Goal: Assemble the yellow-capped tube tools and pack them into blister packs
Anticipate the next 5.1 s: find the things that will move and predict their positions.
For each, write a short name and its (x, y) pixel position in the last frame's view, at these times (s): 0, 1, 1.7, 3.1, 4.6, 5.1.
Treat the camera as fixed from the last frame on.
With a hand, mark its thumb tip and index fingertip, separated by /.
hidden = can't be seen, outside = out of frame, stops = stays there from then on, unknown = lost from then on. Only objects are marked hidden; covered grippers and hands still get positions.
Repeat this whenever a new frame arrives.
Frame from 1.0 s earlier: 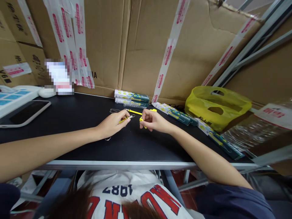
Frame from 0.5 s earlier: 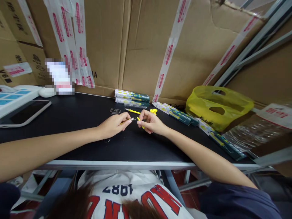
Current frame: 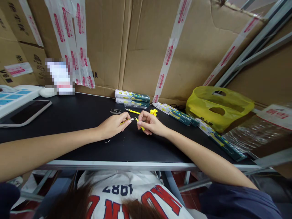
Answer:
yellow rod with spring and metal hook: (123, 123) (122, 125) (122, 125) (122, 126) (122, 127) (120, 132)
flat yellow slotted hanger piece: (141, 125) (138, 127) (138, 127) (138, 129) (138, 129) (135, 126)
left hand: (132, 122)/(129, 124) (132, 124)/(128, 126) (133, 124)/(130, 128) (133, 123)/(129, 128) (133, 123)/(129, 128) (133, 123)/(131, 130)
right hand: (138, 123)/(141, 121) (136, 124)/(139, 123) (135, 124)/(139, 123) (134, 124)/(138, 124) (133, 126)/(138, 125) (133, 129)/(138, 130)

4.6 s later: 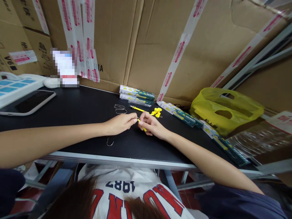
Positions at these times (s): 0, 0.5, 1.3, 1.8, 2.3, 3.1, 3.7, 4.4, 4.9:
yellow rod with spring and metal hook: (126, 123) (123, 128) (125, 126) hidden hidden hidden (122, 130) (122, 125) (120, 127)
flat yellow slotted hanger piece: (142, 126) (139, 123) (143, 125) (140, 122) (140, 122) (140, 122) (142, 122) (135, 112) (136, 113)
left hand: (137, 120)/(133, 125) (138, 120)/(134, 126) (138, 119)/(135, 125) (137, 118)/(134, 126) (136, 120)/(134, 123) (138, 119)/(132, 128) (140, 124)/(134, 131) (133, 114)/(135, 117) (135, 116)/(135, 120)
right hand: (138, 122)/(142, 122) (138, 126)/(142, 127) (139, 124)/(142, 120) (137, 125)/(142, 122) (137, 124)/(142, 121) (137, 125)/(140, 123) (142, 122)/(145, 125) (154, 109)/(152, 108) (142, 106)/(142, 103)

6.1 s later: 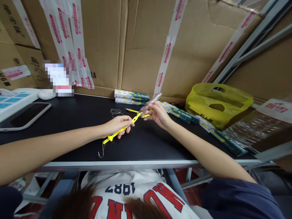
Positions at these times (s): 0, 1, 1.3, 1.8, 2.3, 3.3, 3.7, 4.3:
yellow rod with spring and metal hook: (118, 132) (119, 129) (121, 128) (125, 126) (126, 125) (139, 118) (132, 122) (141, 116)
flat yellow slotted hanger piece: (136, 117) (137, 115) (139, 115) (143, 112) (146, 112) (158, 98) (153, 105) (160, 97)
clear plastic tube: (151, 104) (148, 107) (148, 107) (149, 108) (149, 108) (159, 96) (152, 105) (160, 97)
left hand: (133, 122)/(133, 126) (130, 123)/(132, 113) (132, 123)/(134, 112) (133, 122)/(133, 113) (135, 123)/(134, 112) (136, 129)/(136, 121) (138, 125)/(133, 121) (136, 128)/(136, 119)
right hand: (148, 104)/(149, 104) (140, 110)/(137, 113) (140, 110)/(138, 113) (141, 110)/(139, 113) (139, 116)/(139, 115) (149, 102)/(152, 102) (140, 112)/(139, 112) (150, 101)/(152, 102)

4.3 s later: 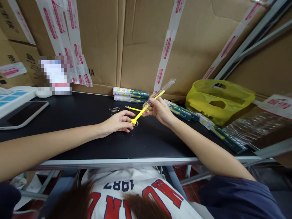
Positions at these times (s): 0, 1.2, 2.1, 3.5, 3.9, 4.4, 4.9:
flat yellow slotted hanger piece: (160, 94) (168, 95) (165, 91) (168, 87) (169, 87) (170, 88) (170, 91)
clear plastic tube: (160, 94) (166, 96) (161, 94) (153, 101) (152, 101) stops
left hand: (135, 126)/(135, 117) (137, 125)/(135, 117) (135, 125)/(135, 125) (136, 121)/(134, 126) stops
right hand: (149, 98)/(151, 100) (142, 111)/(145, 106) (144, 105)/(147, 102) (136, 118)/(139, 114) (136, 117)/(139, 114) (135, 120)/(138, 115) (137, 114)/(138, 114)

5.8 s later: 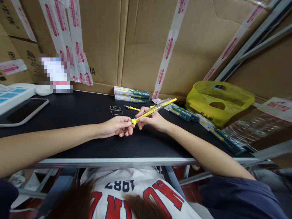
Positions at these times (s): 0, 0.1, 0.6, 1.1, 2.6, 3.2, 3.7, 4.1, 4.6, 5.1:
yellow rod with spring and metal hook: (143, 116) (143, 116) (143, 113) (143, 115) (141, 116) (123, 102) (121, 102) (120, 105) stops
flat yellow slotted hanger piece: (171, 102) (170, 102) (171, 101) (172, 108) (167, 108) (145, 102) (144, 101) (142, 105) (143, 109) (142, 109)
clear plastic tube: (154, 109) (154, 110) (154, 107) (155, 111) (152, 113) (132, 102) (130, 102) (129, 105) (129, 108) (130, 107)
left hand: (136, 123)/(133, 127) (136, 124)/(133, 127) (135, 119)/(132, 123) (130, 121)/(127, 124) (136, 121)/(134, 122) (118, 100)/(116, 105) (121, 98)/(114, 105) (120, 100)/(113, 106) (122, 101)/(114, 107) (121, 102)/(114, 107)
right hand: (138, 120)/(138, 117) (138, 120)/(138, 118) (138, 115)/(137, 114) (138, 116)/(138, 116) (133, 117)/(135, 119) (151, 97)/(151, 100) (151, 97)/(150, 100) (152, 112)/(153, 112) (159, 114)/(158, 114) (150, 112)/(152, 111)

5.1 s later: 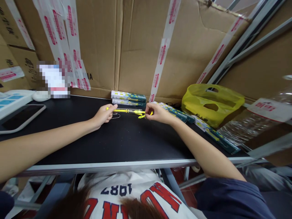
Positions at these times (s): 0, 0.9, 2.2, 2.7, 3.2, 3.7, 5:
flat yellow slotted hanger piece: (139, 112) (139, 113) (141, 108) (139, 108) (140, 105) (141, 108) (138, 104)
small yellow cap: hidden hidden hidden hidden hidden (150, 110) (149, 100)
right hand: (147, 116)/(148, 114) (145, 116)/(147, 114) (145, 109)/(147, 105) (143, 109)/(147, 107) (152, 100)/(151, 102) (150, 112)/(148, 109) (150, 101)/(151, 100)

